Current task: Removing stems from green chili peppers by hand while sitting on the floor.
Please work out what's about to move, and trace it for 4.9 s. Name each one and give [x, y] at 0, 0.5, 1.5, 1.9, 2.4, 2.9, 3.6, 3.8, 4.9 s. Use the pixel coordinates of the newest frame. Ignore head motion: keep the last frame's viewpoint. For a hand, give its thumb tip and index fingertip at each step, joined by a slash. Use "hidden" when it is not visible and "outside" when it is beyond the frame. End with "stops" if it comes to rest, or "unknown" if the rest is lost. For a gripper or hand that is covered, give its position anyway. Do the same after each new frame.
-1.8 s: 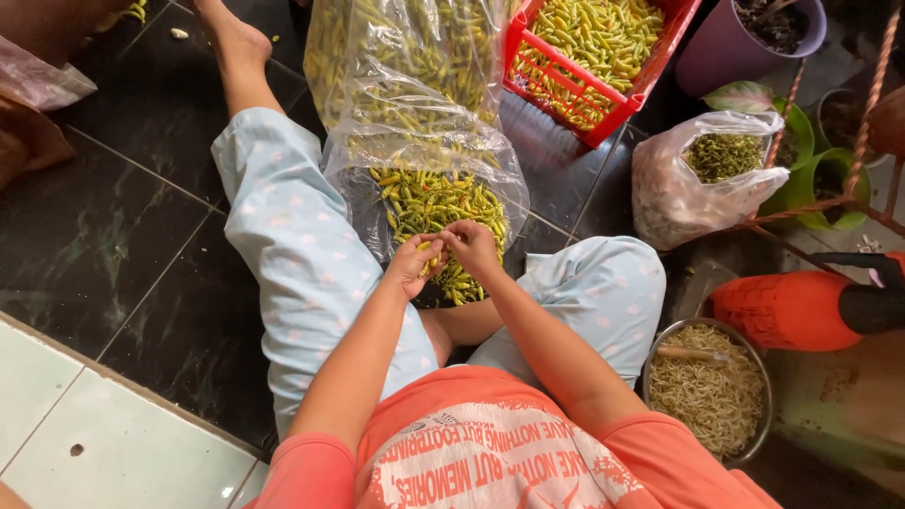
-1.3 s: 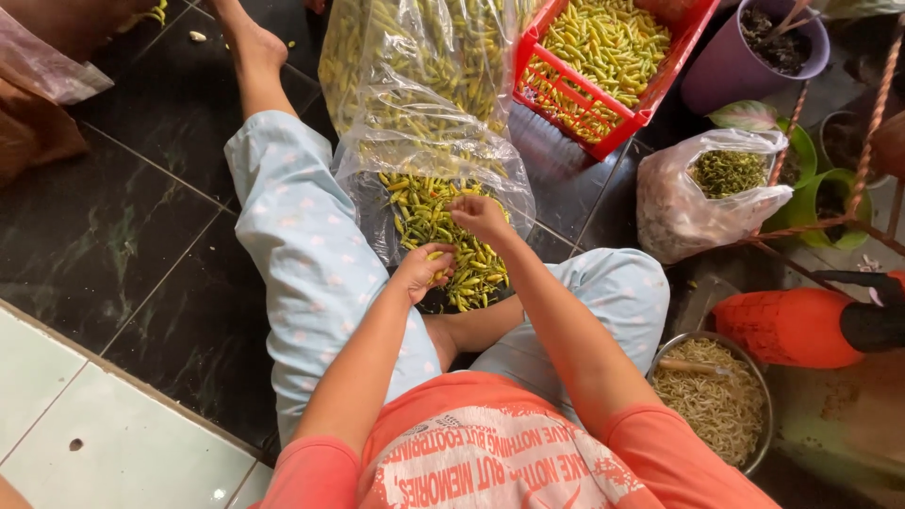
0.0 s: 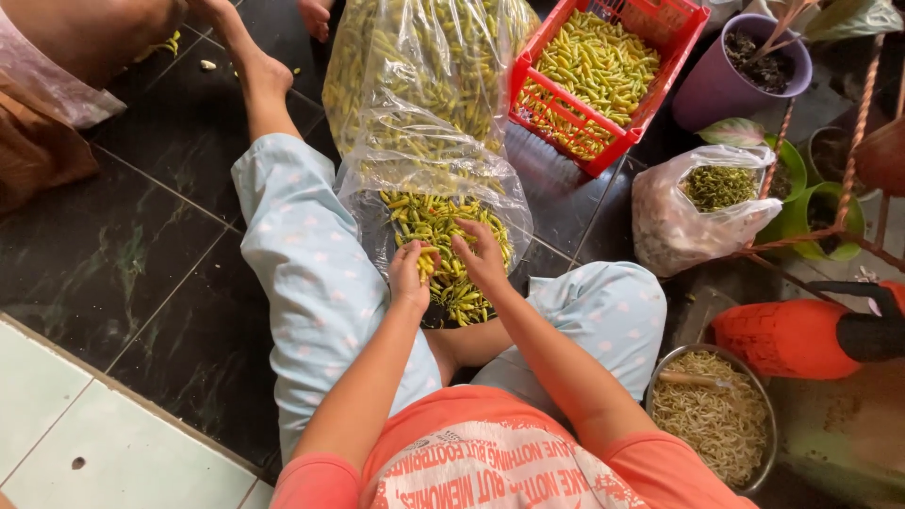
handful of green chili peppers: [427, 259] [458, 289] hidden hidden hidden hidden hidden hidden hidden
left hand: [416, 239]/[420, 244] [485, 289]/[494, 277] [375, 254]/[392, 255] [414, 263]/[421, 270] [420, 268]/[433, 275] [435, 271]/[442, 275] [456, 279]/[454, 274] [453, 275]/[454, 272] [431, 266]/[436, 265]
right hand: [453, 234]/[456, 216] [466, 254]/[457, 253] [469, 253]/[489, 232] [482, 247]/[478, 229] [472, 257]/[476, 242] [481, 253]/[480, 248] [455, 271]/[458, 269] [466, 260]/[471, 258] [429, 249]/[419, 230]

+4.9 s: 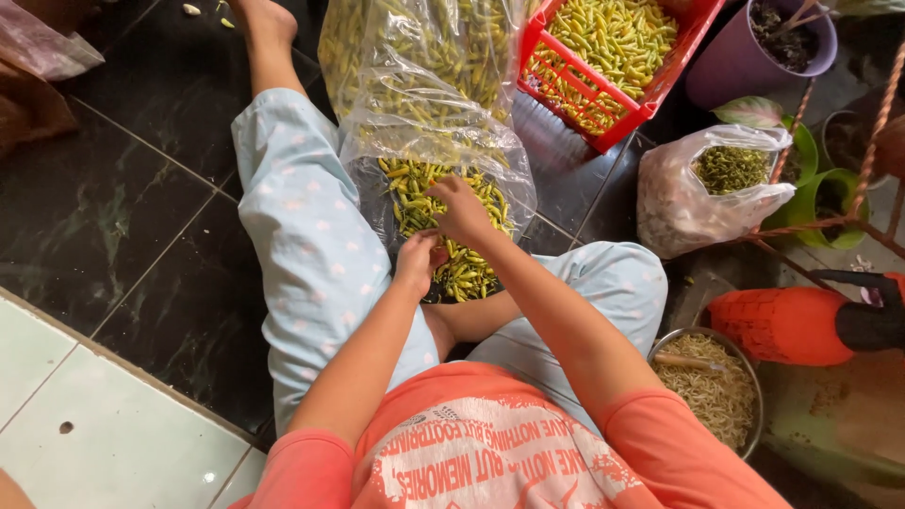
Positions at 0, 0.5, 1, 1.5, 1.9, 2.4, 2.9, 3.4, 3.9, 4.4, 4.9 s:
handful of green chili peppers: [433, 252] [418, 254] [425, 253] [429, 256] [440, 254] [451, 251] [439, 251] [442, 260] [429, 247] [435, 258] [426, 246]
left hand: [435, 232]/[440, 230] [417, 235]/[417, 239] [425, 234]/[423, 237] [435, 236]/[433, 238] [449, 237]/[452, 238] [470, 246]/[466, 244] [440, 231]/[441, 234] [454, 240]/[450, 244] [430, 227]/[430, 230] [450, 240]/[443, 242] [422, 224]/[425, 228]
right hand: [435, 213]/[425, 193] [441, 211]/[431, 206] [503, 228]/[493, 198] [471, 219]/[472, 217] [456, 234]/[463, 220] [469, 231]/[469, 241] [485, 235]/[492, 228] [457, 255]/[462, 253] [466, 229]/[465, 234] [461, 248]/[466, 245] [464, 234]/[461, 231]

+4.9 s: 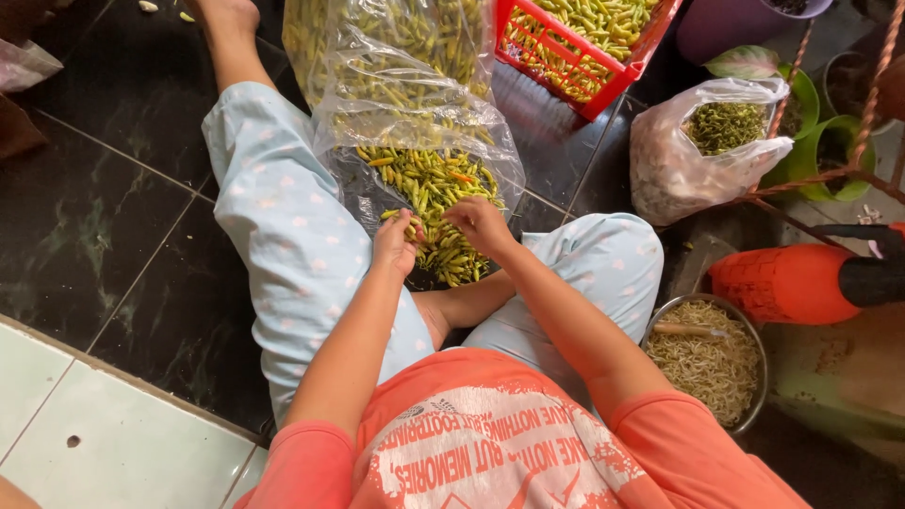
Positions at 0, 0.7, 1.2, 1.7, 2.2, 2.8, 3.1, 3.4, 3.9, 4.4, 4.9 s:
handful of green chili peppers: [412, 230] [425, 233] [415, 238] [421, 241] [401, 237] [408, 232] [417, 235] [430, 235] [427, 233] [430, 235] [409, 228]
left hand: [405, 208]/[410, 213] [439, 219]/[434, 218] [416, 215]/[418, 213] [427, 214]/[424, 220] [393, 221]/[395, 226] [407, 213]/[405, 216] [427, 217]/[422, 215] [445, 213]/[440, 216] [446, 216]/[441, 218] [446, 215]/[448, 209] [409, 203]/[417, 203]
right hand: [446, 216]/[442, 212] [442, 211]/[444, 210] [447, 227]/[449, 220] [430, 221]/[439, 221] [428, 211]/[410, 203] [451, 217]/[455, 202] [455, 198]/[456, 189] [442, 207]/[444, 201] [441, 203]/[444, 206] [455, 200]/[446, 191] [448, 219]/[452, 211]

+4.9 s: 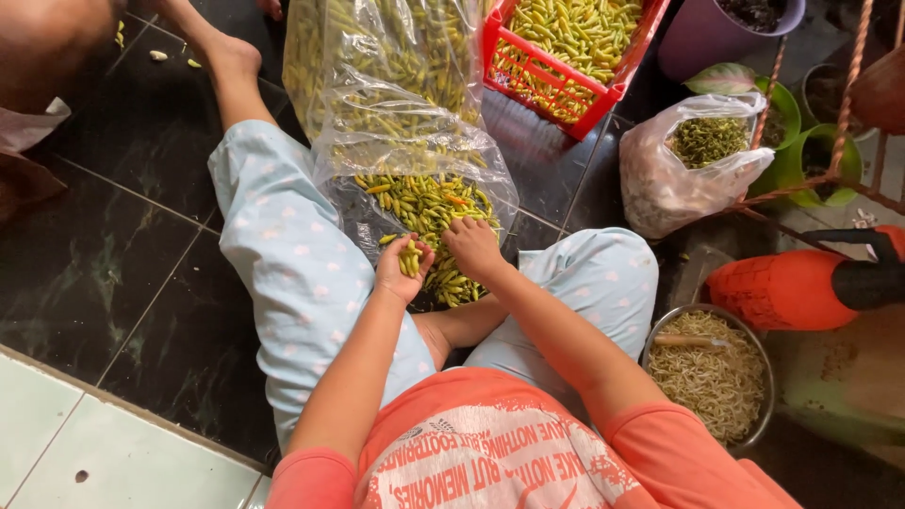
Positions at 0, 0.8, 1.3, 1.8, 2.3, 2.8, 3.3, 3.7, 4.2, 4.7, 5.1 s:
handful of green chili peppers: [410, 259] [427, 264] [427, 261] [452, 261] [575, 53] hidden hidden hidden hidden hidden hidden
handful of green chili peppers: hidden hidden hidden hidden hidden hidden hidden [441, 246] [423, 249] [425, 244] [411, 246]
left hand: [409, 235]/[417, 234] [441, 245]/[435, 245] [438, 240]/[438, 239] [464, 252]/[474, 244] [361, 225]/[376, 220] [366, 227]/[383, 224] [446, 231]/[447, 234] [450, 237]/[451, 239] [422, 231]/[424, 239] [446, 237]/[440, 237] [430, 239]/[422, 238]
right hand: [448, 249]/[451, 241] [436, 232]/[441, 237] [450, 228]/[449, 214] [459, 230]/[442, 238] [627, 44]/[594, 62] [480, 206]/[479, 200] [446, 239]/[443, 237] [455, 226]/[460, 238] [461, 217]/[464, 213] [448, 229]/[449, 238] [445, 240]/[453, 237]

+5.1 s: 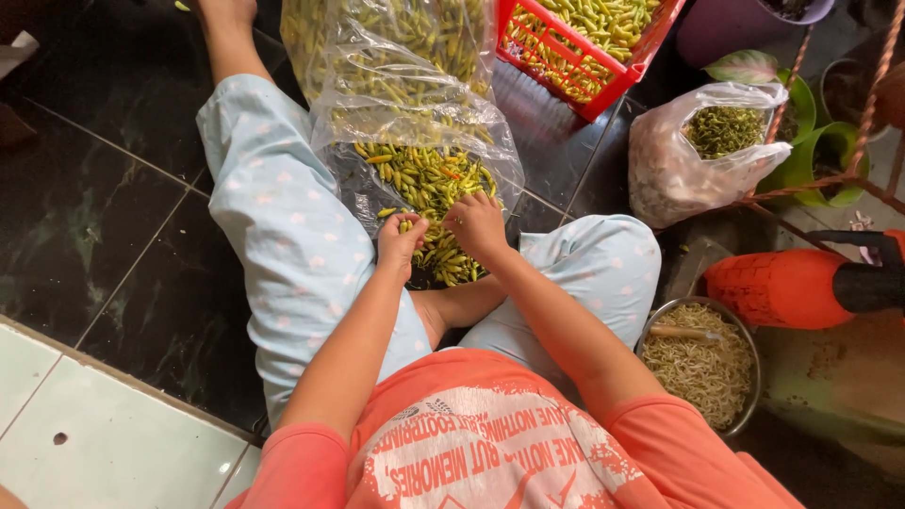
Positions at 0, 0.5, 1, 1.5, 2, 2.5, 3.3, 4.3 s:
handful of green chili peppers: [406, 226] [411, 228] [417, 227] [429, 233] [420, 237] [426, 228] [419, 227] [426, 230]
left hand: [427, 220]/[418, 218] [413, 210]/[412, 206] [438, 218]/[432, 214] [435, 214]/[439, 217] [425, 214]/[425, 219] [446, 219]/[444, 215] [442, 221]/[434, 217] [441, 228]/[436, 227]
right hand: [442, 222]/[451, 220] [442, 213]/[455, 227] [438, 218]/[446, 220] [435, 228]/[442, 221] [463, 200]/[464, 194] [443, 214]/[445, 213] [439, 217]/[440, 212] [444, 225]/[446, 227]

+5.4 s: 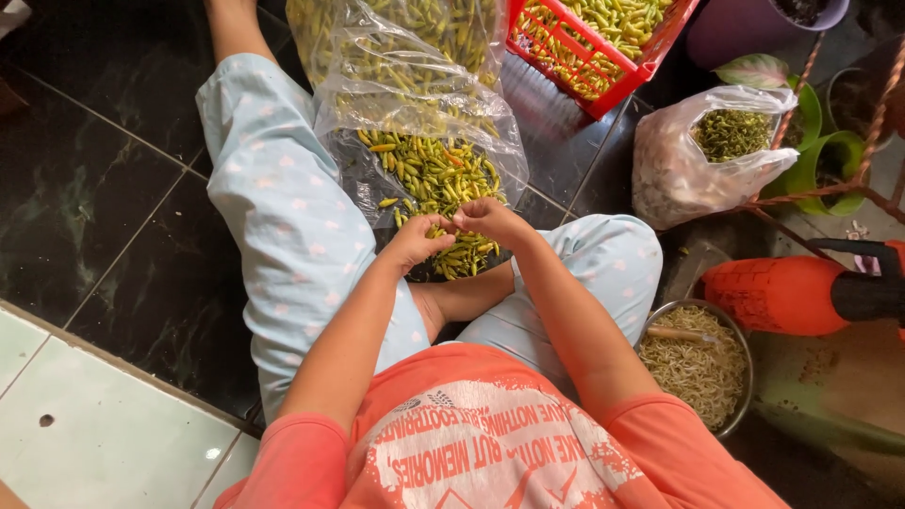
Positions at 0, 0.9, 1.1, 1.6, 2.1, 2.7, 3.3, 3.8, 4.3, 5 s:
handful of green chili peppers: [436, 232] [416, 218] [402, 211] [394, 212] [395, 214] [413, 214] [414, 214] [420, 214] [419, 214] [390, 212]
left hand: [455, 237]/[455, 227] [432, 211]/[432, 210] [407, 199]/[411, 195] [400, 200]/[403, 198] [408, 201]/[402, 201] [432, 202]/[423, 204] [413, 193]/[413, 198] [438, 203]/[435, 204] [436, 203]/[434, 203] [386, 181]/[388, 183]
right hand: [449, 220]/[453, 231] [471, 190]/[469, 172] [460, 275]/[434, 206] [463, 216]/[451, 176] [495, 171]/[489, 163] [443, 192]/[442, 185] [476, 214]/[457, 208] [441, 210]/[442, 197] [438, 201]/[440, 194] [406, 255]/[402, 230]

